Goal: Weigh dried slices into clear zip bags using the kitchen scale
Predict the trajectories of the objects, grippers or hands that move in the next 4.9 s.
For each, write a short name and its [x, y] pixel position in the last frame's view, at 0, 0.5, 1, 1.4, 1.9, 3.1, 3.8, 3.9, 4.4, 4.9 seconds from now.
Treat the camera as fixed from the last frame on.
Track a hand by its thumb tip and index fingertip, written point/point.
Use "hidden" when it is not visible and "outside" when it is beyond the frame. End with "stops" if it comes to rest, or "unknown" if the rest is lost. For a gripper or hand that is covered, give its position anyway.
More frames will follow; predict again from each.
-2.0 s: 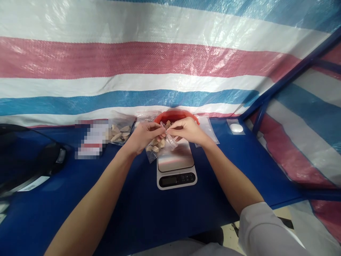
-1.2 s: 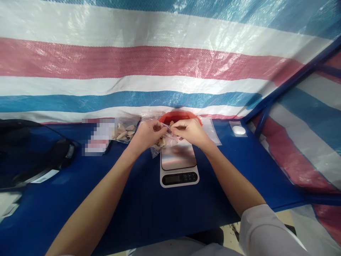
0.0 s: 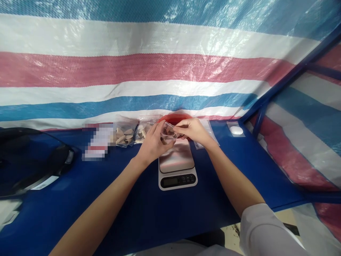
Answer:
clear zip bag: [168, 136] [169, 135] [167, 136] [165, 136] [168, 128] [171, 114] [171, 114] [170, 115] [165, 112] [164, 113]
left hand: [173, 140]/[168, 120] [172, 137]/[170, 126] [172, 139]/[171, 127] [168, 140]/[163, 135] [170, 132]/[161, 129] [164, 103]/[160, 107] [166, 107]/[161, 109] [165, 110]/[159, 112] [158, 102]/[154, 106] [158, 104]/[153, 110]
right hand: [173, 129]/[172, 131] [174, 125]/[173, 125] [169, 132]/[167, 135] [176, 126]/[173, 128] [180, 115]/[178, 114] [184, 113]/[182, 114] [181, 118]/[179, 121] [181, 118]/[179, 121] [176, 117]/[174, 122] [175, 118]/[173, 123]

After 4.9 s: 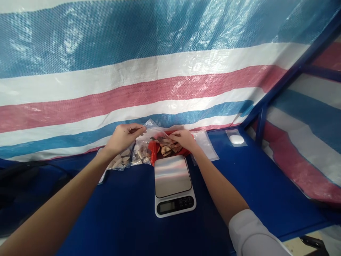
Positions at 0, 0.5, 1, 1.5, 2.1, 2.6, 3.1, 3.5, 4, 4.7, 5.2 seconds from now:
clear zip bag: [158, 134] [156, 130] [156, 133] [156, 130] [152, 131] [154, 135] [151, 133] [160, 148] [165, 164] [164, 172] [173, 171]
left hand: [149, 129]/[146, 132] [147, 126]/[145, 130] [148, 127]/[147, 131] [147, 123]/[147, 127] [139, 125]/[141, 127] [142, 128]/[143, 132] [139, 128]/[140, 130] [146, 144]/[148, 145] [152, 158]/[153, 155] [152, 163]/[153, 158] [177, 159]/[176, 158]
right hand: [170, 136]/[169, 141] [173, 130]/[170, 132] [170, 135]/[169, 140] [171, 132]/[169, 135] [170, 130]/[169, 133] [170, 135]/[169, 137] [170, 131]/[169, 133] [174, 140]/[175, 136] [177, 156]/[178, 152] [179, 161]/[180, 156] [189, 156]/[189, 149]

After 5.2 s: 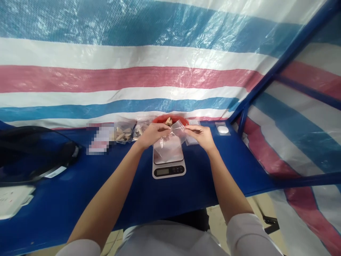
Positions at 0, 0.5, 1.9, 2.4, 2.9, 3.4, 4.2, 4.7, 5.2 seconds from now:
clear zip bag: [170, 142] [196, 134] stops
left hand: [174, 131]/[173, 133] [192, 130]/[190, 130] [201, 145]/[199, 142] [200, 145]/[197, 142] [199, 145]/[197, 142] [166, 145]/[166, 140] [150, 155]/[149, 145] [150, 155]/[149, 146] [147, 146]/[148, 138]
right hand: [184, 131]/[184, 128] [203, 123]/[201, 121] [194, 128]/[189, 125] [191, 130]/[186, 128] [198, 127]/[192, 125] [193, 146]/[188, 143] [187, 150]/[183, 144] stops

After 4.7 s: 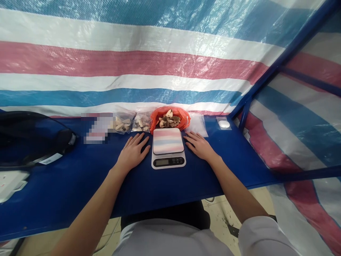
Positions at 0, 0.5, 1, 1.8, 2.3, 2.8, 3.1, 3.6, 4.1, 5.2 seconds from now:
clear zip bag: [142, 122] [142, 122] [142, 122] [141, 121] [152, 120] [164, 132] [164, 135] [163, 132] [156, 134] [156, 133]
left hand: [148, 146]/[148, 137] [146, 136]/[147, 129] [145, 130]/[151, 122] [139, 120]/[141, 118] [148, 122]/[146, 119] [154, 131]/[154, 129] [152, 131]/[152, 129] [158, 127]/[160, 126] [161, 116]/[159, 125] [165, 120]/[163, 126]
right hand: [187, 143]/[183, 137] [186, 142]/[182, 137] [185, 142]/[180, 137] [186, 140]/[182, 137] [179, 131]/[172, 125] [174, 126]/[173, 121] [173, 127]/[174, 124] [168, 125]/[168, 123] [160, 124]/[159, 123] [163, 125]/[163, 128]

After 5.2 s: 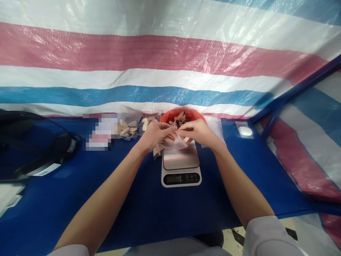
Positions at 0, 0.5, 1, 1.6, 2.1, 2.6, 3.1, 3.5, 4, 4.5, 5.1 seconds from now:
clear zip bag: [168, 142] [169, 143] [171, 143] [171, 142] [170, 142] [170, 142] [170, 142] [171, 139] [165, 142] [168, 136] [175, 120]
left hand: [181, 129]/[177, 134] [181, 130]/[177, 135] [179, 130]/[177, 134] [181, 129]/[178, 134] [180, 131]/[176, 137] [176, 125]/[170, 132] [171, 130]/[166, 130] [175, 138]/[175, 123] [175, 141]/[175, 123] [171, 140]/[169, 134] [173, 125]/[168, 121]
right hand: [177, 134]/[177, 137] [177, 133]/[177, 135] [178, 130]/[178, 133] [180, 134]/[179, 136] [180, 132]/[180, 134] [180, 129]/[180, 131] [182, 130]/[182, 131] [183, 128]/[182, 129] unknown

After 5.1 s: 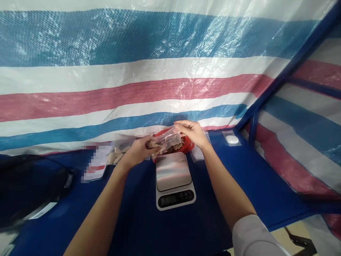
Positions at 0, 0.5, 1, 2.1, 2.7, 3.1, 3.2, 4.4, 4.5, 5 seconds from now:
clear zip bag: [164, 142] [168, 130] [170, 130] [172, 127] stops
left hand: [162, 147]/[159, 143] [166, 134]/[160, 125] [169, 129]/[164, 125] [168, 119]/[168, 120] [166, 122]/[164, 124] [168, 121]/[167, 123] [170, 121]/[168, 124] [163, 119]/[163, 121] stops
right hand: [175, 127]/[173, 124] [182, 125]/[181, 125] [180, 130]/[179, 130] [181, 129]/[178, 129] [178, 132]/[176, 131] [176, 130]/[176, 130] [176, 130]/[176, 130] [180, 130]/[179, 129] stops

